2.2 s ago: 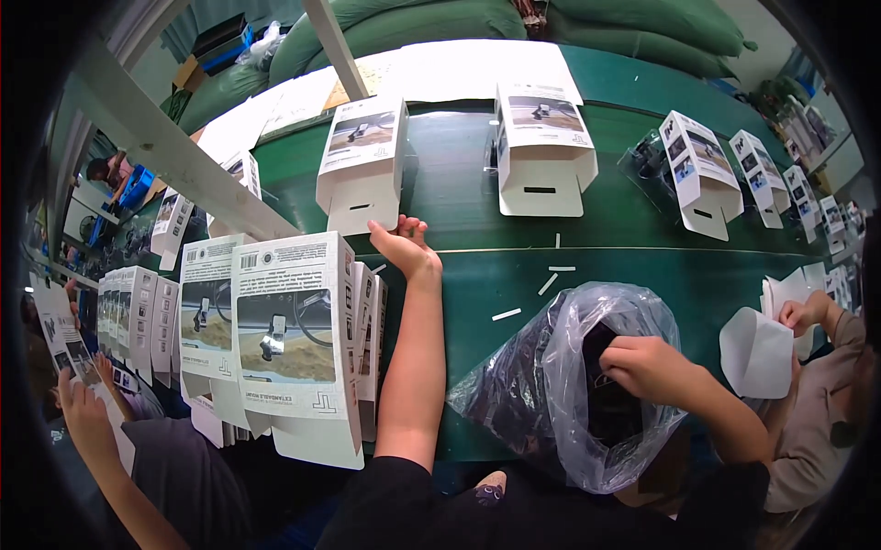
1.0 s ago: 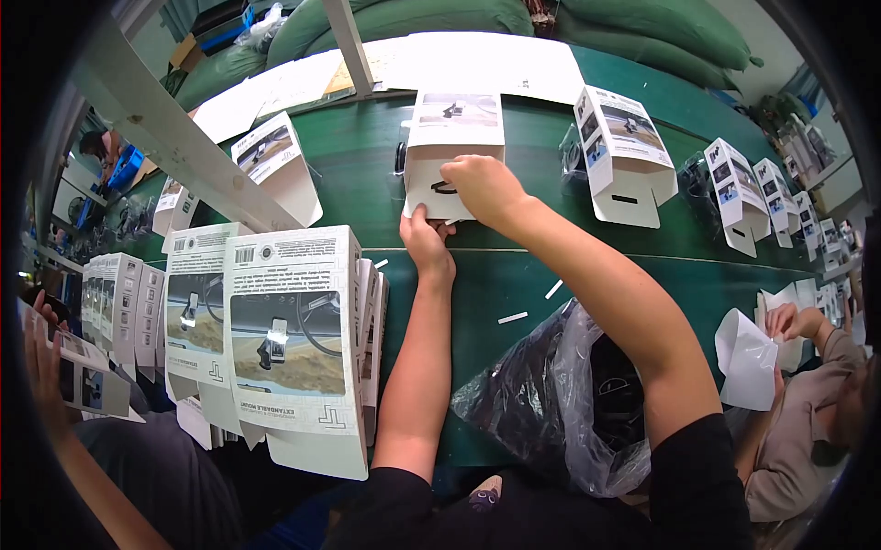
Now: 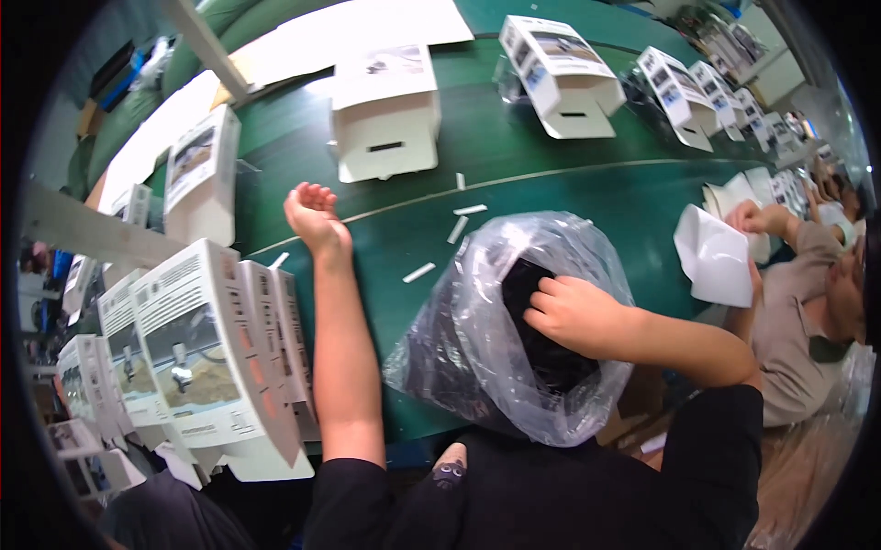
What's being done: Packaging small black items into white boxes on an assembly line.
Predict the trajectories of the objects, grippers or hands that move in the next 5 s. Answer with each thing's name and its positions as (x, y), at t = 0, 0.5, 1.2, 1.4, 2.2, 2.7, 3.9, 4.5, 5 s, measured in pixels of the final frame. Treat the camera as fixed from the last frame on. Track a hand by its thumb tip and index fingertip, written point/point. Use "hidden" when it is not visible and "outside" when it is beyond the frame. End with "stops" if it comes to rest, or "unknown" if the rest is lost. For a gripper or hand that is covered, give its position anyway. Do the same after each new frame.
white printed box: (202, 176) (202, 176) (268, 152) (285, 148) (369, 136) (376, 141) (626, 98) stops
white printed box: hidden (148, 219) (148, 219) (148, 219) (148, 219) (148, 219) (260, 169) (311, 157) (343, 145)
small black strip: hidden (558, 280) (516, 225) (478, 203) (385, 167) (560, 150) stops
small black strip: hidden hidden hidden hidden hidden hidden (541, 332) (444, 205) (368, 172)
left hand: (290, 192)/(301, 184) (298, 220)/(307, 209) (305, 200)/(314, 191) (313, 198)/(319, 191) (382, 189)/(394, 186) (341, 199)/(364, 193) (294, 217)/(299, 209) (335, 198)/(337, 189) (378, 190)/(384, 182)
right hand: (552, 323)/(547, 318) (582, 285)/(572, 275) (549, 226)/(538, 221) (512, 199)/(499, 195) (402, 160)/(395, 163) (519, 243)/(512, 249) (574, 316)/(561, 313) (480, 197)/(465, 187) (378, 166)/(378, 167)

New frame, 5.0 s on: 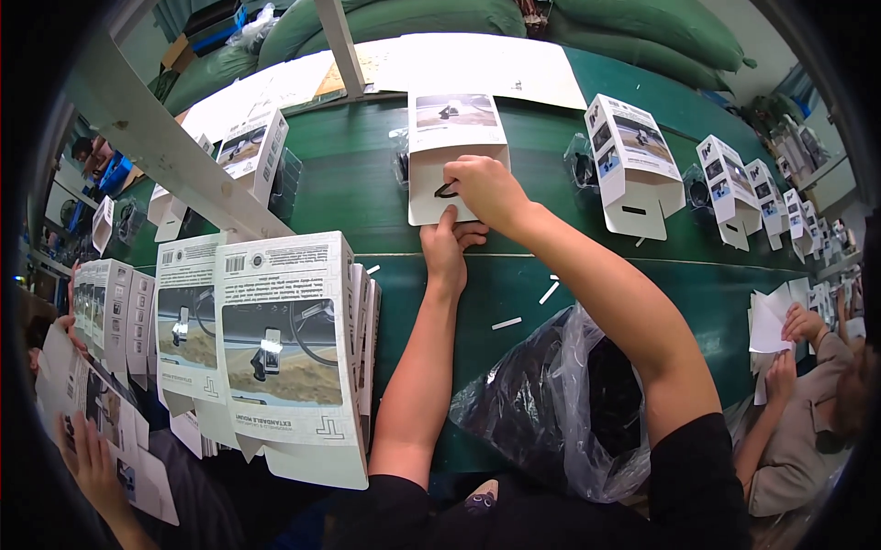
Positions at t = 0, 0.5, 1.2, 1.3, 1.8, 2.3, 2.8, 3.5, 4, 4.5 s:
white printed box: (457, 151) (480, 155) (715, 168) stops
white printed box: (255, 158) (255, 158) (255, 158) (255, 158) (311, 158) (362, 150) (391, 152) (418, 141) (435, 138) (591, 143)
small black strip: (447, 190) (461, 191) (488, 176) stops
small black strip: hidden hidden hidden hidden (601, 307) (494, 238) (403, 179) (412, 179) (622, 180) (622, 180)
left hand: (449, 210)/(455, 204) (458, 205)/(469, 201) (363, 195)/(378, 192) (370, 203)/(384, 200) (341, 215)/(348, 216) (381, 191)/(382, 179) (417, 202)/(424, 197) (429, 195)/(441, 196) (396, 185)/(421, 188) (351, 200)/(368, 197)
right hand: (455, 187)/(455, 188) (489, 202)/(484, 197) (565, 344)/(558, 338) (577, 353)/(572, 349) (621, 312)/(613, 298) (521, 237)/(508, 229) (428, 183)/(419, 179) (437, 180)/(426, 172) (555, 298)/(547, 297) (559, 339)/(556, 329)

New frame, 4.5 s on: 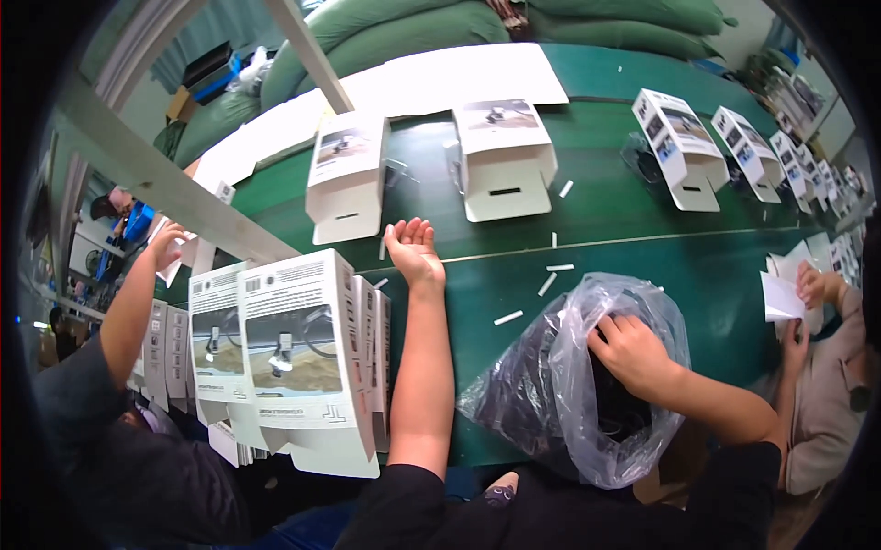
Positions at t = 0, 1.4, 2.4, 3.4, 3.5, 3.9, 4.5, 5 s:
white printed box: (347, 176) (475, 164) (495, 162) (711, 156) stops
white printed box: hidden (262, 190) (262, 190) (262, 190) (262, 190) (262, 190) (350, 182) (367, 179)
small black strip: hidden (494, 174) (483, 199) (512, 185) stops
small black strip: hidden hidden hidden hidden hidden (607, 375) (590, 315) (410, 214)
left hand: (385, 225)/(401, 220) (492, 218)/(493, 212) (492, 222)/(498, 215) (430, 208)/(438, 206) (428, 210)/(434, 208) (374, 231)/(382, 226) (402, 212)/(406, 203) (407, 224)/(408, 213)
right hand: (605, 342)/(601, 333) (505, 191)/(499, 192) (495, 199)/(487, 196) (606, 380)/(605, 374) (607, 375)/(609, 372) (632, 381)/(624, 372) (621, 318)/(613, 306) (432, 208)/(425, 207)

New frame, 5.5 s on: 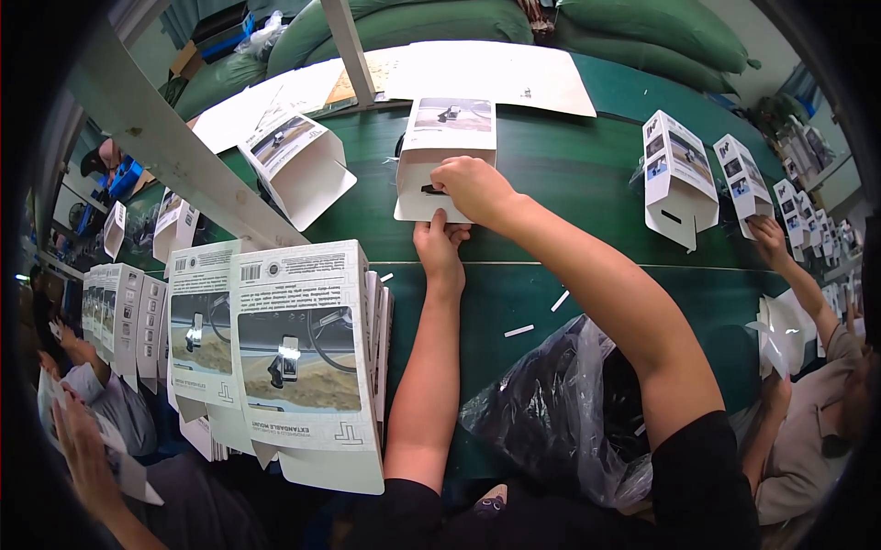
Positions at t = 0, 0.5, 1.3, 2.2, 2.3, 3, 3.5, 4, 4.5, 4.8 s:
white printed box: (446, 155) (475, 158) (789, 206) stops
white printed box: (296, 168) (296, 168) (355, 173) (388, 157) (398, 155) (763, 198) stops
white printed box: hidden hidden (237, 177) (237, 177) (237, 177) (237, 177) (237, 177) (237, 177) (237, 177) (367, 164)
small black strip: (434, 188) (540, 195) stops
small black strip: hidden hidden (623, 398) (387, 195) (395, 196) (687, 194) stops
small black strip: hidden hidden hidden hidden hidden hidden (756, 424) (777, 291) (737, 297) (732, 296)
left hand: (440, 212)/(445, 204) (422, 211)/(435, 205) (372, 223)/(373, 216) (390, 217)/(386, 204) (393, 216)/(389, 203) (407, 212)/(405, 209) (433, 210)/(432, 201) (434, 212)/(433, 201) (404, 230)/(398, 221) (378, 224)/(362, 223)
right hand: (454, 189)/(446, 189) (564, 270)/(561, 277) (645, 398)/(640, 395) (411, 194)/(405, 191) (418, 196)/(413, 193) (649, 402)/(644, 393) (725, 422)/(728, 415) (748, 299)/(751, 291) (722, 294)/(723, 288) (723, 293)/(721, 286)

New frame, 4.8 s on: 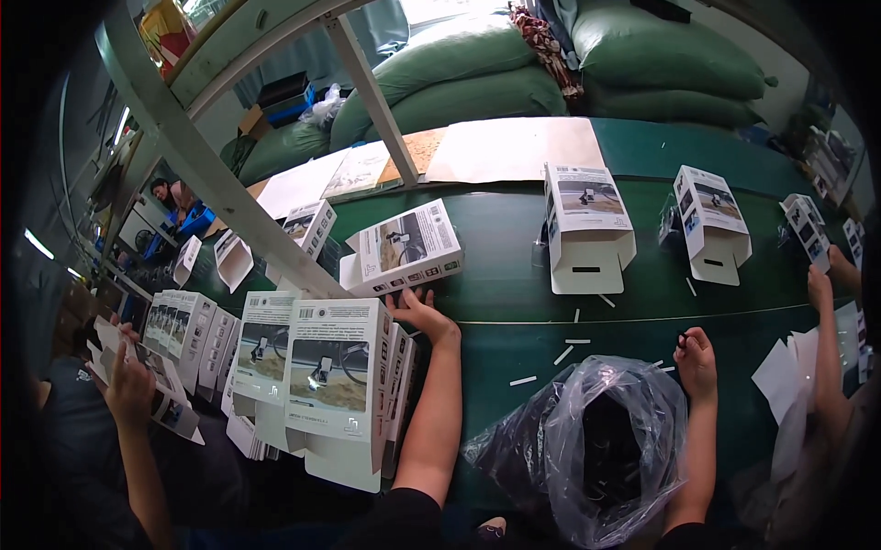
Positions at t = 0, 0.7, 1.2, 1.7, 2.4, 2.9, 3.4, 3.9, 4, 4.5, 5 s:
white printed box: (402, 249) (462, 237) (509, 245) (542, 238) (572, 245) (601, 258) stops
white printed box: (306, 234) (306, 234) (306, 234) (306, 234) (306, 234) (306, 234) (306, 234) (464, 286) (459, 287) (447, 285) (467, 276)
small black strip: (681, 341) (703, 350) (707, 356) (649, 321) (561, 275) (582, 283) (594, 294) stops
small black strip: hidden hidden hidden hidden hidden hidden hidden hidden (579, 426) (501, 300) (496, 283)
left hand: (403, 292)/(395, 290) (425, 285)/(407, 285) (505, 304)/(500, 297) (508, 279)/(510, 276) (557, 297)/(562, 294) (585, 308)/(590, 305) (499, 295)/(500, 287) (477, 293)/(480, 287) (479, 293)/(482, 287) (494, 297)/(503, 298) (508, 300)/(518, 300)
right hand: (690, 340)/(689, 333) (703, 346)/(703, 339) (707, 349)/(707, 344) unknown

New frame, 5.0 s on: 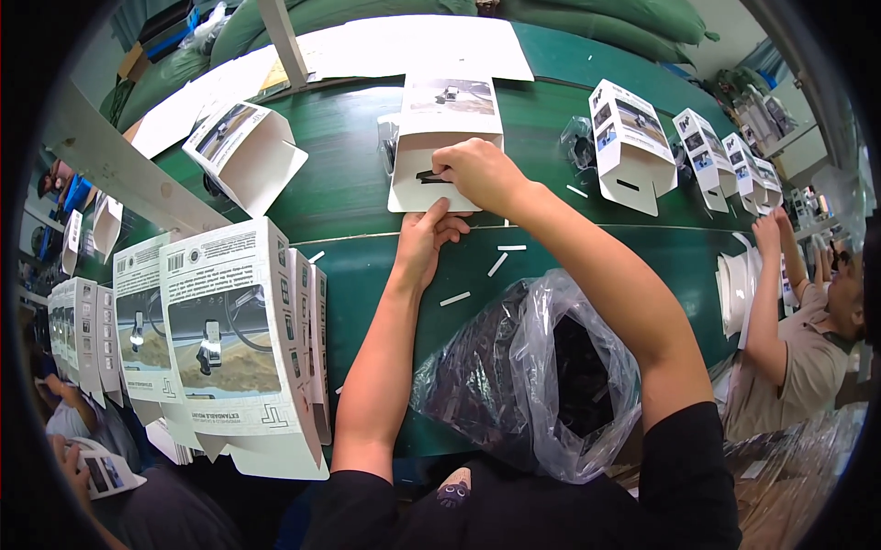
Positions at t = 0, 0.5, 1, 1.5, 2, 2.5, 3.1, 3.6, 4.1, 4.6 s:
white printed box: (447, 140) (518, 158) (530, 136) stops
white printed box: (245, 155) (245, 155) (245, 155) (255, 163) (261, 152) (315, 143) (419, 147) (450, 134) stops
small black strip: (432, 176) (528, 189) (528, 189) (528, 189) (528, 189) (528, 189) (528, 189) (528, 189) hidden hidden
small black strip: hidden hidden (584, 399) (378, 206) (311, 177) (336, 173) (448, 187) stops
small black strip: hidden hidden hidden hidden hidden hidden hidden hidden (646, 343) (631, 295)
left hand: (443, 201)/(455, 201) (456, 227)/(458, 214) (351, 185)/(357, 183) (314, 209)/(317, 202) (324, 205)/(326, 194) (338, 201)/(341, 190) (365, 195)/(378, 193) (357, 206)/(364, 203) (311, 235)/(323, 228) (340, 246)/(349, 237)
right hand: (451, 174)/(448, 173) (571, 296)/(567, 300) (597, 401)/(595, 394) (403, 195)/(400, 192) (333, 167)/(330, 168) (358, 163)/(356, 166) (561, 310)/(548, 314) (585, 386)/(582, 384) (646, 363)/(645, 347) (644, 292)/(638, 283)

